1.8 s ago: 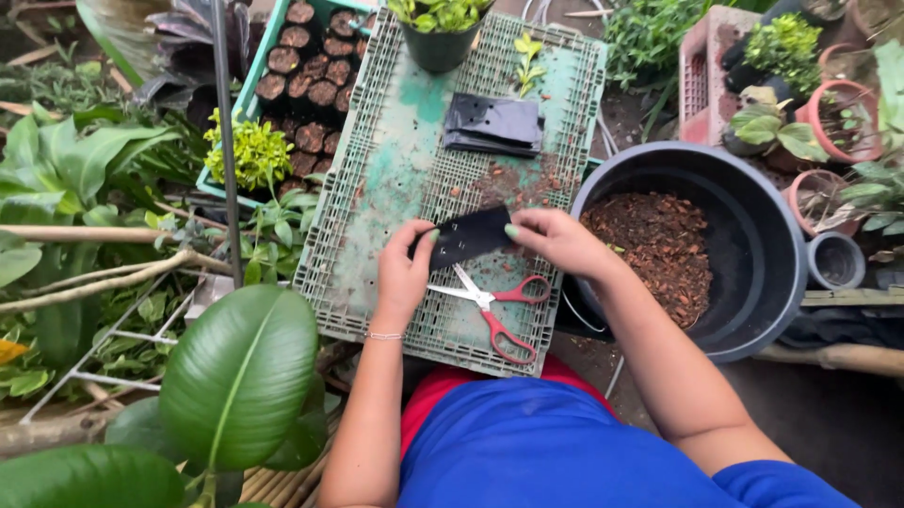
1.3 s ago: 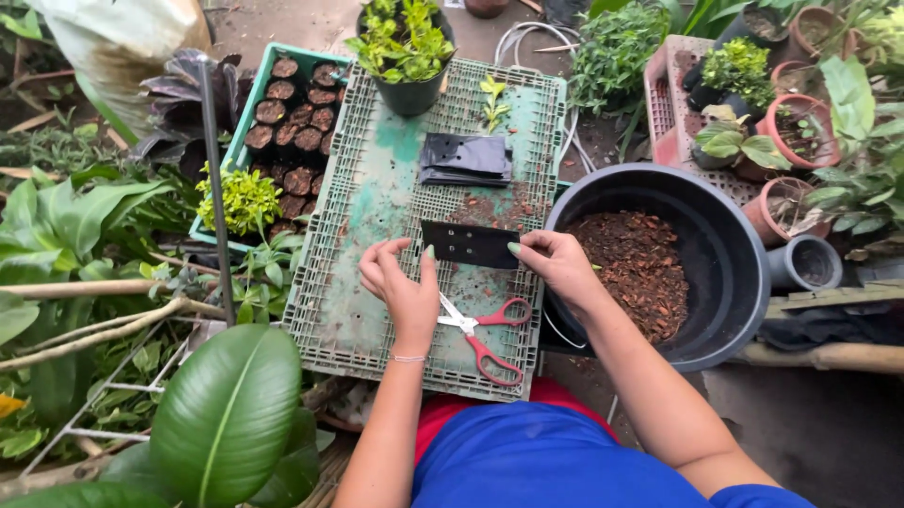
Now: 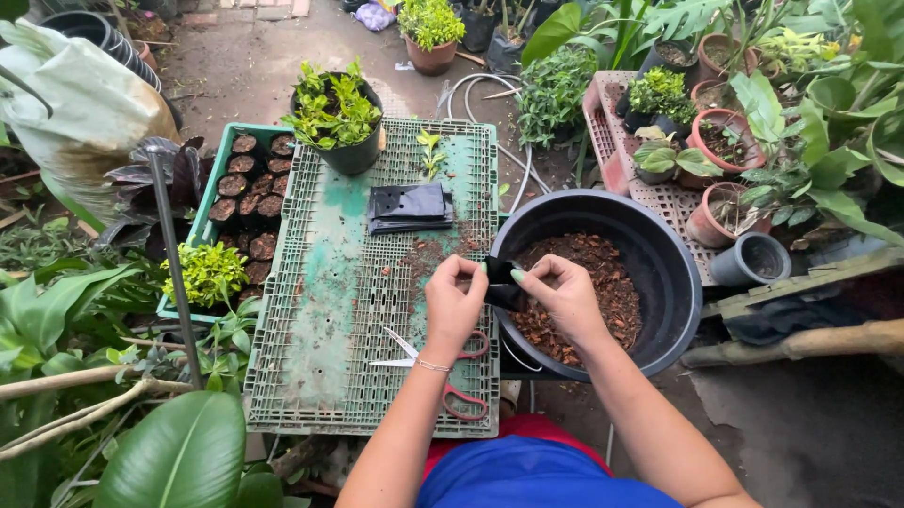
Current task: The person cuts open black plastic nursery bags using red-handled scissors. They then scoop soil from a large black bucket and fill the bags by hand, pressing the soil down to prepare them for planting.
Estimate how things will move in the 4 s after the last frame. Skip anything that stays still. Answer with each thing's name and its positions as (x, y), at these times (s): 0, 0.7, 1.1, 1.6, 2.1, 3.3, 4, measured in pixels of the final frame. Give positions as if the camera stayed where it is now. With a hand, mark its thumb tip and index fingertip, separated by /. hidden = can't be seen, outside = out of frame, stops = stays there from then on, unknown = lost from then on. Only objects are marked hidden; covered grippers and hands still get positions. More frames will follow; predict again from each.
black plastic nursery bag: (503, 284) (528, 260) (561, 259) (541, 252) (541, 264) stops
left hand: (483, 267)/(480, 275) (512, 261)/(514, 248) (538, 294)/(558, 275) (522, 259)/(534, 239) (520, 266)/(532, 247) (539, 273)/(536, 255) (532, 272)/(540, 255)
right hand: (520, 276)/(528, 285) (550, 291)/(534, 279) (586, 268)/(581, 257) (570, 241)/(576, 225) (540, 305)/(539, 258) (541, 260)/(538, 254) (550, 260)/(544, 259)

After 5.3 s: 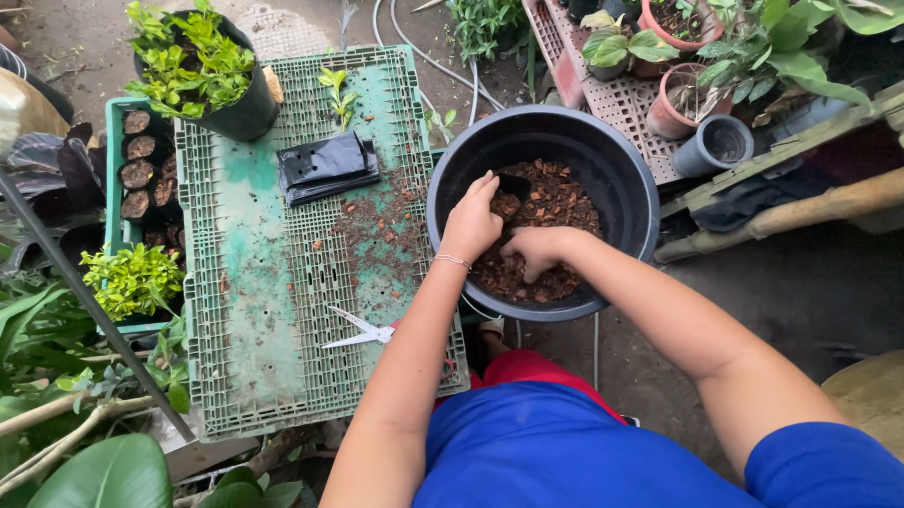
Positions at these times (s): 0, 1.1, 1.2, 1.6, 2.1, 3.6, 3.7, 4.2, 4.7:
right hand: (532, 284)/(503, 260) (522, 206)/(510, 193) (520, 196)/(509, 190) (548, 192)/(538, 193) (509, 272)/(489, 242) (531, 186)/(535, 159) (517, 179)/(522, 151) (507, 199)/(503, 191) (539, 181)/(529, 170)

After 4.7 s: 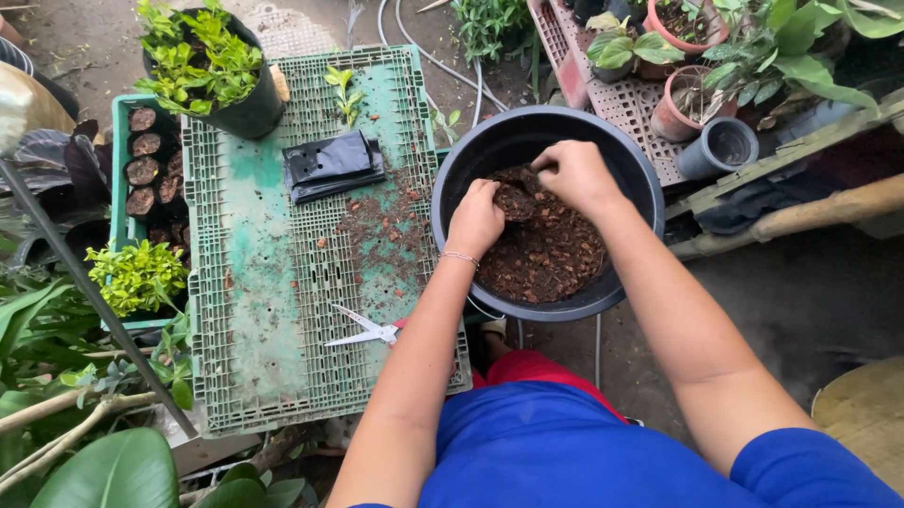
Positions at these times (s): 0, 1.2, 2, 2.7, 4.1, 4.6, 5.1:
left hand: (492, 203)/(498, 184) (486, 206)/(494, 183) (498, 212)/(501, 183) (494, 210)/(500, 186) (520, 212)/(517, 207) (493, 184)/(480, 158) (484, 190)/(481, 192)
right hand: (541, 178)/(532, 167) (526, 277)/(505, 246) (513, 193)/(511, 175) (521, 192)/(511, 185) (558, 265)/(535, 251) (537, 193)/(528, 177) (510, 199)/(503, 179)

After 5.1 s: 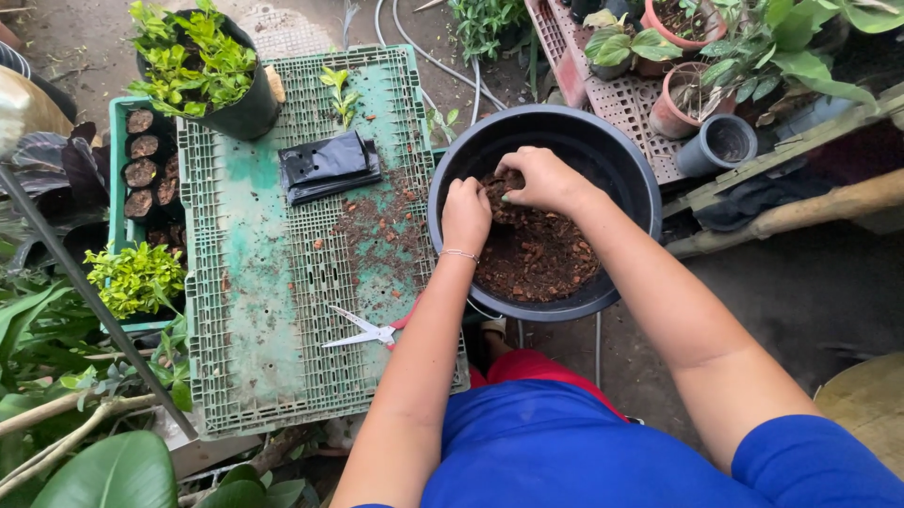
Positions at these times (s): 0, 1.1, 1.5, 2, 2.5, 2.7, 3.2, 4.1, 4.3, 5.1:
left hand: (482, 189)/(479, 191) (472, 186)/(467, 171) (485, 187)/(482, 179) (490, 199)/(488, 176) (491, 195)/(489, 189) (492, 194)/(486, 179) (485, 192)/(480, 201) (478, 193)/(475, 205) (480, 192)/(471, 192) (462, 193)/(452, 187)
right hand: (508, 198)/(502, 178) (500, 215)/(491, 196) (547, 190)/(540, 180) (510, 192)/(501, 182) (559, 205)/(551, 193) (518, 215)/(507, 183) (558, 189)/(552, 182) (524, 207)/(535, 210) (522, 203)/(531, 206) (531, 217)/(535, 202)

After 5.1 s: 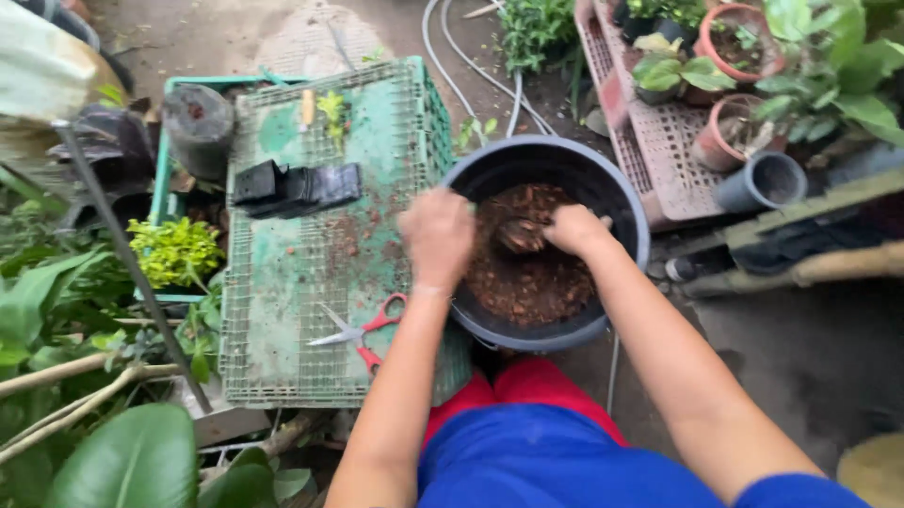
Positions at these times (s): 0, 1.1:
left hand: (467, 212)/(458, 206) (516, 238)/(495, 241)

